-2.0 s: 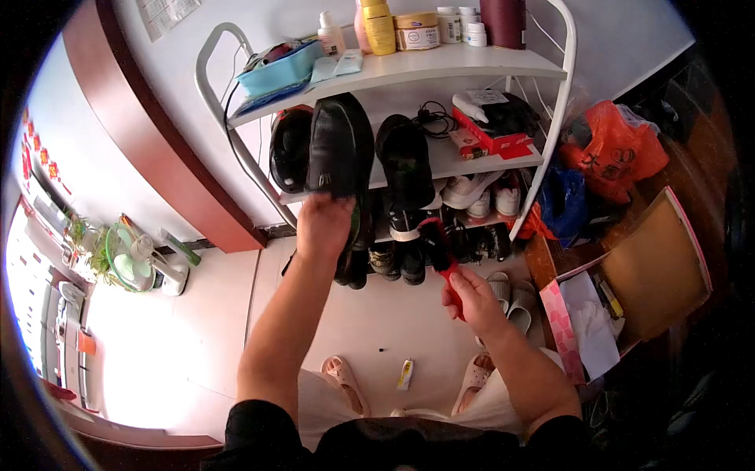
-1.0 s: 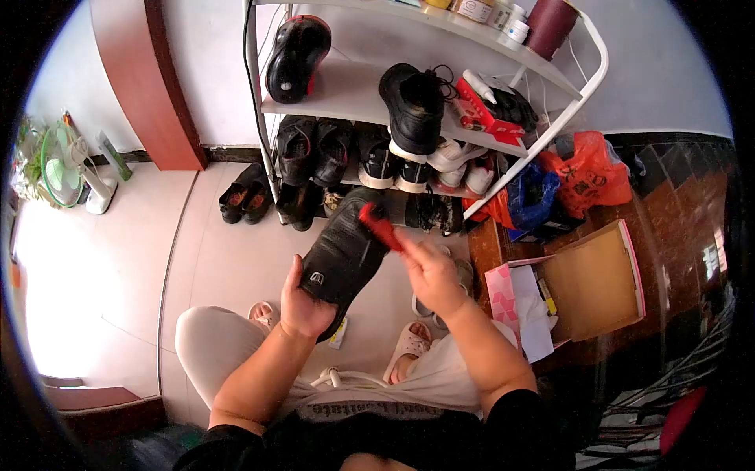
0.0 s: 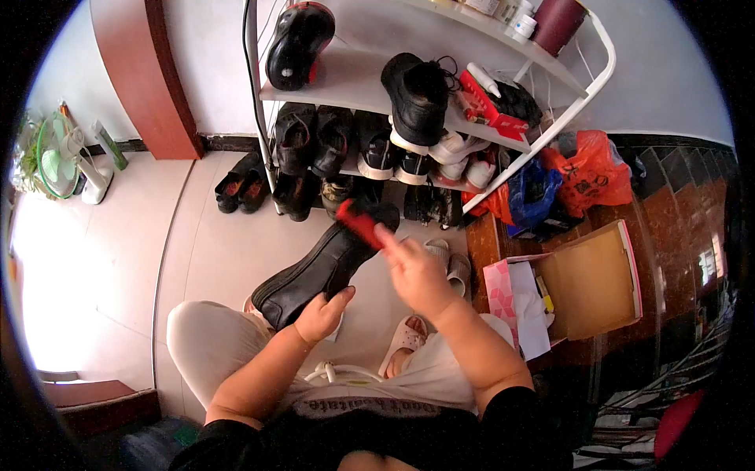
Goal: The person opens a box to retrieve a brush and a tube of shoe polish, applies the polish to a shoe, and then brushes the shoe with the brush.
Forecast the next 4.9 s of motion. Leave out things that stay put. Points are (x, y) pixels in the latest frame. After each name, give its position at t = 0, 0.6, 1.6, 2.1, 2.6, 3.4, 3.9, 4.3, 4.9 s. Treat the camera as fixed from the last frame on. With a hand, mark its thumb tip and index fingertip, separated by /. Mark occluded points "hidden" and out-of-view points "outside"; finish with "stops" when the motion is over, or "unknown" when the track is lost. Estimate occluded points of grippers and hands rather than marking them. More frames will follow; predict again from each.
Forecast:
black leather loafer: (324, 266) (313, 265) (316, 265) (311, 277) (320, 274) (334, 248) (334, 252) (342, 261) (312, 244)
red shoe brush: (363, 226) (389, 210) (354, 236) (349, 257) (325, 278) (325, 260) (349, 236) (367, 216) (338, 255)
left hand: (351, 289)/(351, 292) (347, 285)/(342, 286) (346, 287)/(345, 293) (342, 294)/(342, 275) (336, 291)/(338, 274) (298, 251)/(334, 240) (316, 264)/(335, 253) (322, 267)/(343, 260) (272, 244)/(301, 235)
right hand: (397, 249)/(387, 225) (411, 242)/(404, 212) (393, 252)/(382, 229) (380, 276)/(361, 259) (373, 285)/(353, 268) (365, 273)/(347, 248) (385, 256)/(372, 231) (392, 248)/(379, 221) (372, 276)/(362, 250)

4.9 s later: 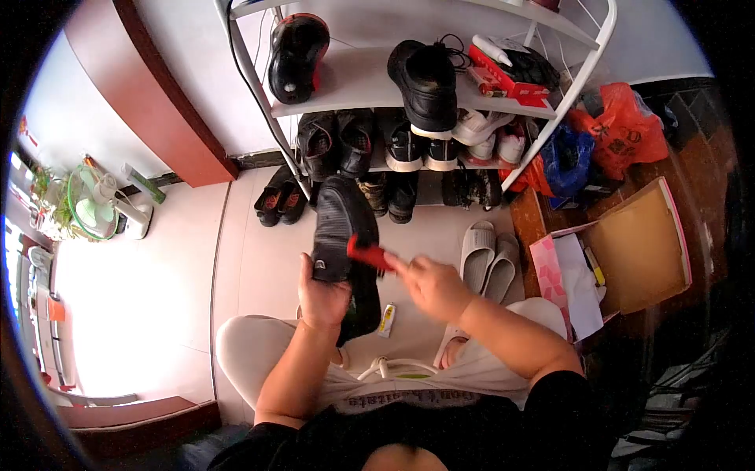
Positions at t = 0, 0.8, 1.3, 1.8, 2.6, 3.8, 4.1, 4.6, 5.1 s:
black leather loafer: (346, 247) (358, 253) (377, 251) (372, 260) (348, 250) (349, 269) (349, 268) (361, 256) (327, 249)
red shoe brush: (370, 254) (378, 236) (405, 195) (399, 220) (368, 255) (371, 249) (377, 236) (424, 184) (393, 234)
left hand: (306, 253)/(333, 239) (336, 258)/(353, 244) (346, 265)/(368, 256) (370, 275)/(364, 263) (305, 253)/(341, 240) (403, 303)/(385, 271) (400, 298)/(382, 267) (327, 255)/(355, 243) (269, 245)/(309, 226)
right hand: (407, 271)/(393, 247) (415, 256)/(394, 233) (432, 220)/(423, 199) (429, 242)/(414, 220) (413, 261)/(394, 236) (411, 261)/(393, 241) (417, 255)/(399, 233) (443, 213)/(436, 190) (405, 264)/(396, 253)

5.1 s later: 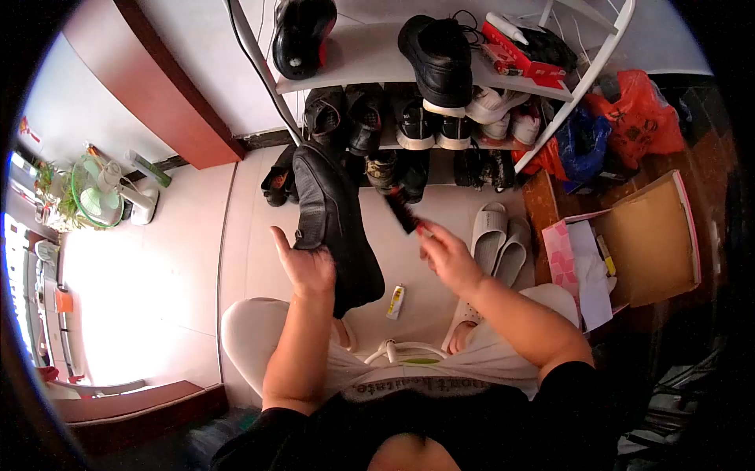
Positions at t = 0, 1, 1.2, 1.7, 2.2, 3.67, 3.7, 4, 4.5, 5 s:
black leather loafer: (335, 230) (334, 224) (340, 225) (309, 219) (341, 233) (377, 230) (374, 229) (354, 220) (353, 226) (352, 228)
red shoe brush: (405, 214) (383, 243) (375, 220) (368, 220) (380, 225) (360, 240) (362, 240) (397, 206) (422, 201) (413, 228)
left hand: (274, 226)/(316, 205) (338, 229)/(342, 214) (349, 233)/(350, 218) (319, 221)/(318, 205) (322, 226)/(326, 214) (347, 234)/(360, 226) (341, 234)/(355, 226) (323, 218)/(346, 208) (297, 217)/(325, 199) (285, 222)/(311, 197)
right hand: (416, 246)/(407, 234) (410, 263)/(400, 239) (401, 249)/(392, 221) (396, 250)/(385, 222) (409, 254)/(398, 224) (396, 263)/(378, 237) (401, 260)/(384, 235) (417, 233)/(413, 207) (432, 223)/(427, 206) (426, 230)/(420, 249)

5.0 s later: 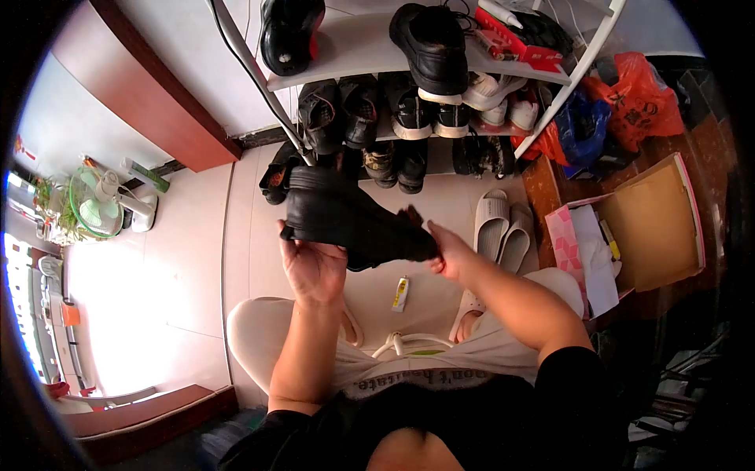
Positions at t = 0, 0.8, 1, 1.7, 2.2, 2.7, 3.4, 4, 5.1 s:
black leather loafer: (352, 224) (350, 244) (351, 250) (356, 249) (367, 233) (371, 227) (381, 222) (377, 232) (379, 220)
red shoe brush: (414, 220) (372, 238) (383, 225) (363, 243) (366, 237) (439, 160) (370, 235) (365, 236) (429, 153)
left hand: (283, 221)/(308, 195) (383, 247)/(380, 233) (382, 250)/(374, 238) (384, 258)/(379, 245) (320, 232)/(376, 217) (303, 232)/(362, 215) (322, 231)/(372, 213) (318, 233)/(378, 216) (314, 232)/(367, 211)
right hand: (428, 221)/(422, 240) (419, 243)/(402, 218) (422, 244)/(403, 220) (411, 251)/(392, 228) (409, 246)/(392, 222) (456, 189)/(447, 165) (418, 231)/(402, 208) (403, 249)/(389, 226) (449, 181)/(443, 155)

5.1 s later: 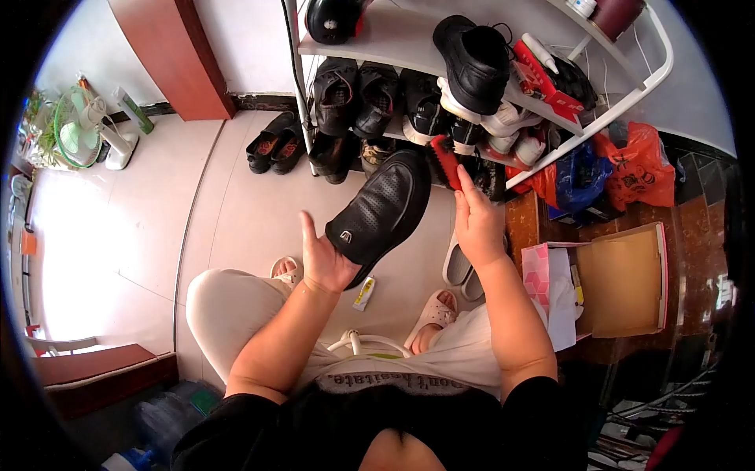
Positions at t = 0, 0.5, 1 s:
left hand: (309, 212)/(368, 203) (352, 231)/(372, 208) (333, 211)/(373, 203)

